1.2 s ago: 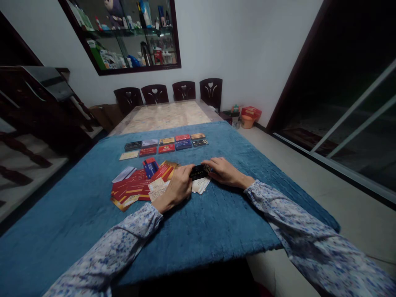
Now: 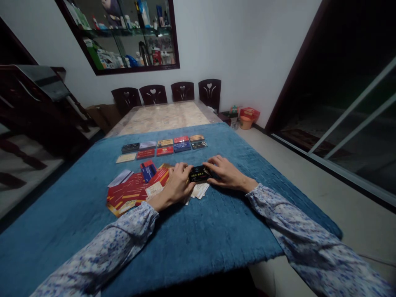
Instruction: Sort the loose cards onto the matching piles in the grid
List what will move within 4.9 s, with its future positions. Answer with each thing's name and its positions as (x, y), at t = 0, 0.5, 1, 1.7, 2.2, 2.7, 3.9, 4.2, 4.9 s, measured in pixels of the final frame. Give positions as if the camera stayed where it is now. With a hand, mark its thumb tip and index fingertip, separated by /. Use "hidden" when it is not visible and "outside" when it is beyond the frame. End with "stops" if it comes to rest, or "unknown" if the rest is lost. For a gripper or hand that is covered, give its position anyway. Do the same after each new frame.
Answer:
black card with cream back: (198, 174) (200, 167) (200, 150) (200, 144) (199, 144) (200, 144) (202, 143) (201, 144) (198, 144)
left hand: (192, 182)/(194, 169) (192, 174)/(195, 163) (194, 159)/(195, 152) (194, 149)/(196, 144) (193, 150)/(195, 146) (194, 151)/(195, 147) (194, 150)/(198, 151) (193, 148)/(197, 150) (189, 156)/(193, 158)
right hand: (207, 180)/(200, 165) (209, 171)/(202, 161) (211, 156)/(204, 151) (208, 148)/(203, 144) (206, 148)/(202, 146) (206, 147)/(202, 145) (207, 147)/(203, 146) (208, 147)/(205, 146) (212, 153)/(209, 156)

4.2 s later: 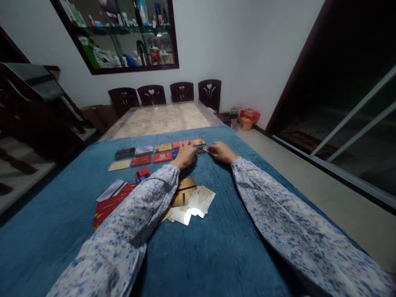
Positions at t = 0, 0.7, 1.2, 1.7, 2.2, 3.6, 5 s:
black card with cream back: (205, 199) (205, 199) (205, 199) (205, 199) (203, 198) (203, 196) (198, 185)
left hand: (193, 154)/(198, 156) (189, 164)/(193, 166) (186, 177)/(188, 179) (186, 190)/(187, 194) (200, 207)/(193, 204) (203, 211)/(197, 210) (189, 192)/(196, 184)
right hand: (209, 152)/(206, 151) (214, 160)/(211, 162) (211, 172)/(207, 175) (208, 189)/(203, 189) (210, 200)/(199, 193) (210, 196)/(202, 194) (209, 183)/(200, 175)

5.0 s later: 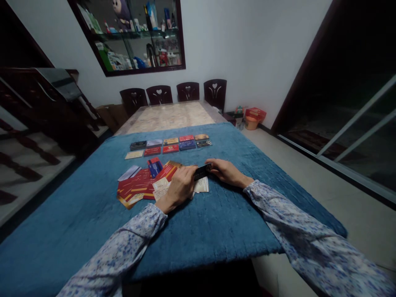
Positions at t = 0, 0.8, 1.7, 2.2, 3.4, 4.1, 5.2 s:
black card with cream back: (202, 172) (202, 170) (201, 169) (203, 165) (206, 144) stops
left hand: (193, 176)/(199, 170) (192, 178)/(196, 166) (192, 178)/(196, 163) (194, 173)/(197, 161) (197, 149)/(201, 143) stops
right hand: (211, 171)/(203, 163) (211, 174)/(202, 162) (210, 175)/(202, 160) (211, 170)/(203, 157) (214, 148)/(207, 143) stops

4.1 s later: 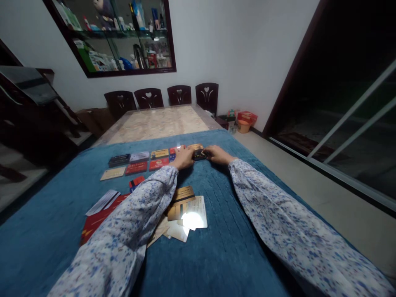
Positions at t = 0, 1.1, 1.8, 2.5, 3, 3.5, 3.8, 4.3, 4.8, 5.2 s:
left hand: (192, 161)/(194, 156) (193, 161)/(197, 158) (189, 161)/(194, 163) (183, 168)/(188, 171) (179, 184)/(182, 185) (178, 202)/(178, 198) (178, 206)/(177, 201) (178, 204)/(177, 201) (178, 200)/(178, 201) (174, 194)/(178, 196)
right hand: (208, 158)/(201, 154) (208, 158)/(204, 156) (207, 157)/(204, 155) (204, 165)/(202, 166) (198, 177)/(192, 175) (191, 195)/(185, 183) (190, 202)/(185, 189) (189, 201)/(187, 193) (189, 198)/(187, 193) (190, 189)/(187, 188)

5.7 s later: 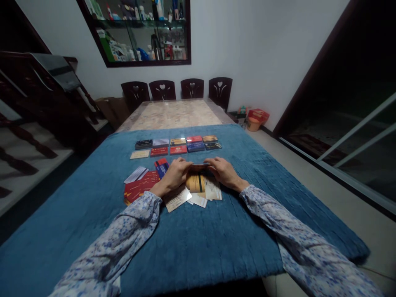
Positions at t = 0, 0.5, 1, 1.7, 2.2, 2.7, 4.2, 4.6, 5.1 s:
gold card with black stripe: (198, 167) (197, 166) (197, 165) (198, 166) (199, 167) (200, 166) (209, 144) (210, 140) (210, 137)
left hand: (188, 170)/(195, 168) (186, 170)/(195, 160) (187, 170)/(195, 160) (190, 172)/(194, 159) (191, 174)/(194, 161) (192, 174)/(193, 166) (204, 152)/(205, 147) (204, 146)/(204, 143) (205, 143)/(203, 141)
right hand: (209, 166)/(202, 163) (210, 167)/(202, 161) (209, 170)/(201, 160) (206, 170)/(202, 158) (208, 172)/(203, 160) (208, 172)/(205, 164) (219, 149)/(218, 147) (218, 144)/(217, 143) (217, 141)/(216, 140)

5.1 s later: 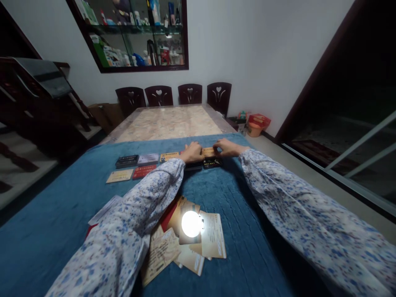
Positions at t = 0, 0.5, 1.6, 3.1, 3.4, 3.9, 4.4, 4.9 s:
left hand: (202, 158)/(201, 155) (203, 157)/(201, 156) (204, 158)/(201, 158) (189, 169)/(191, 163) (181, 178)/(184, 171) (169, 194)/(172, 188) (158, 217)/(165, 207) (152, 231)/(159, 219)
right hand: (217, 156)/(216, 153) (216, 156)/(215, 154) (216, 156)/(214, 155) (214, 164)/(212, 166) (206, 173)/(203, 176) (196, 185)/(194, 188) (182, 207)/(182, 207) (174, 237)/(171, 226)

